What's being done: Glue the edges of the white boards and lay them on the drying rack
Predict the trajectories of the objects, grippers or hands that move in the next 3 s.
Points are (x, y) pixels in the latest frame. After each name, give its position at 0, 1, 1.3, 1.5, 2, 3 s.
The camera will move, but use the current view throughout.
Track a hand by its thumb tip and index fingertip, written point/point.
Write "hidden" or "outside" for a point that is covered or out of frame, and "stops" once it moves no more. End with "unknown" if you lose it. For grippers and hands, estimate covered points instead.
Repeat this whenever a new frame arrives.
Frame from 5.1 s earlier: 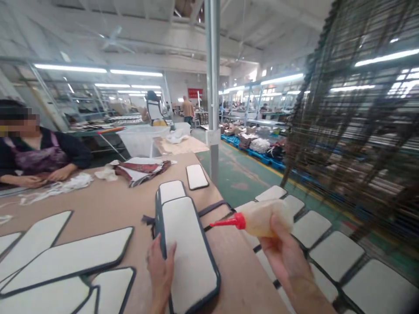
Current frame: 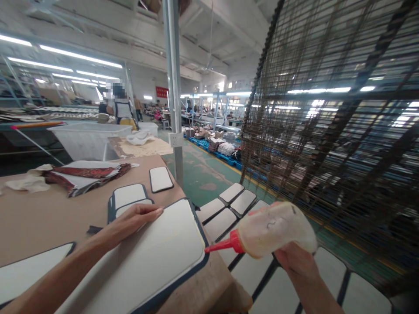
glue squeeze bottle with red nozzle: (271, 230) (252, 217) (245, 221) (242, 222) (239, 230) (236, 244)
long white board with dark edging: (137, 266) (162, 257) (162, 259) (165, 257) (160, 259) (155, 259)
left hand: (166, 216)/(161, 224) (169, 210)/(171, 218) (168, 208)/(167, 217) (168, 208)/(167, 216) (167, 208)/(164, 213) (159, 200)/(163, 200)
right hand: (282, 238)/(273, 206) (259, 219)/(264, 202) (252, 221)/(256, 205) (248, 224)/(252, 206) (245, 232)/(248, 210) (243, 248)/(241, 217)

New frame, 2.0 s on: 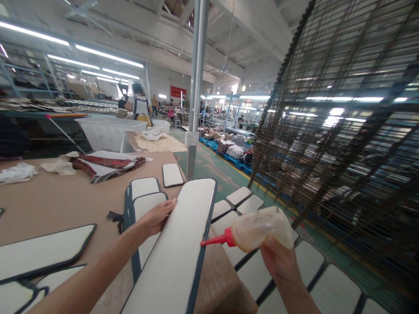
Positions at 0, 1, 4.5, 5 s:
glue squeeze bottle with red nozzle: (259, 230) (255, 244) (231, 234) (245, 224)
long white board with dark edging: (177, 249) (170, 249) hidden (190, 221)
left hand: (184, 202)/(182, 206) (177, 193)/(180, 194) unknown
right hand: (266, 233)/(269, 213) (262, 249)/(260, 219) (241, 232)/(233, 228) unknown

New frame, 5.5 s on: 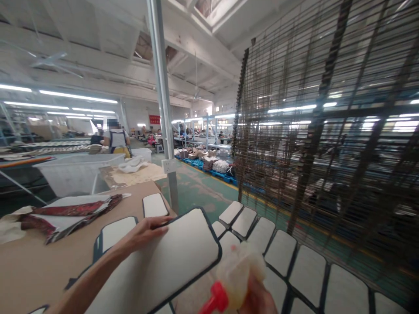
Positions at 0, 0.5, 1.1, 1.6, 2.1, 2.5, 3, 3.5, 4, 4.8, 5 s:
glue squeeze bottle with red nozzle: (238, 234) (250, 214) (254, 230) (259, 244) (262, 252) (264, 256) (267, 253) (264, 248) (262, 240) (268, 253) (273, 259)
long white board with dark edging: (154, 266) (130, 303) outside outside outside outside (122, 313) (148, 296) (164, 286) (177, 287) (179, 290)
left hand: (171, 228)/(177, 221) (160, 251)/(172, 248) (156, 253)/(168, 248) (157, 254)/(167, 251) (152, 253)/(159, 255) (148, 251)/(160, 248) (146, 248)/(155, 240) (158, 249)/(164, 242) (167, 245)/(174, 239) (185, 237)/(186, 234) (189, 232)/(190, 230)

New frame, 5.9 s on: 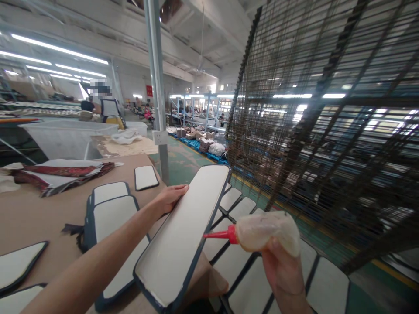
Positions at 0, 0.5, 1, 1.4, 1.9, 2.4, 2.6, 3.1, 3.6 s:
glue squeeze bottle with red nozzle: (264, 232) (267, 252) (270, 244) (250, 208) (234, 239) (273, 231) (290, 286) outside hidden
long white board with dark edging: (185, 234) (193, 235) (191, 225) (199, 231) (203, 219) (216, 228) (231, 234) (284, 299) (297, 308)
left hand: (194, 189)/(194, 187) (199, 190)/(199, 189) (190, 188)/(190, 186) (198, 200)/(201, 196) (200, 202)/(199, 192) (212, 210)/(211, 199) (229, 215)/(225, 201) (285, 266)/(276, 236) (293, 270)/(284, 247)
right hand: (271, 232)/(272, 216) (277, 255)/(278, 234) (280, 246)/(271, 228) (252, 210)/(263, 201) (237, 246)/(249, 229) (278, 236)/(290, 230) (299, 290)/(315, 271) outside unknown

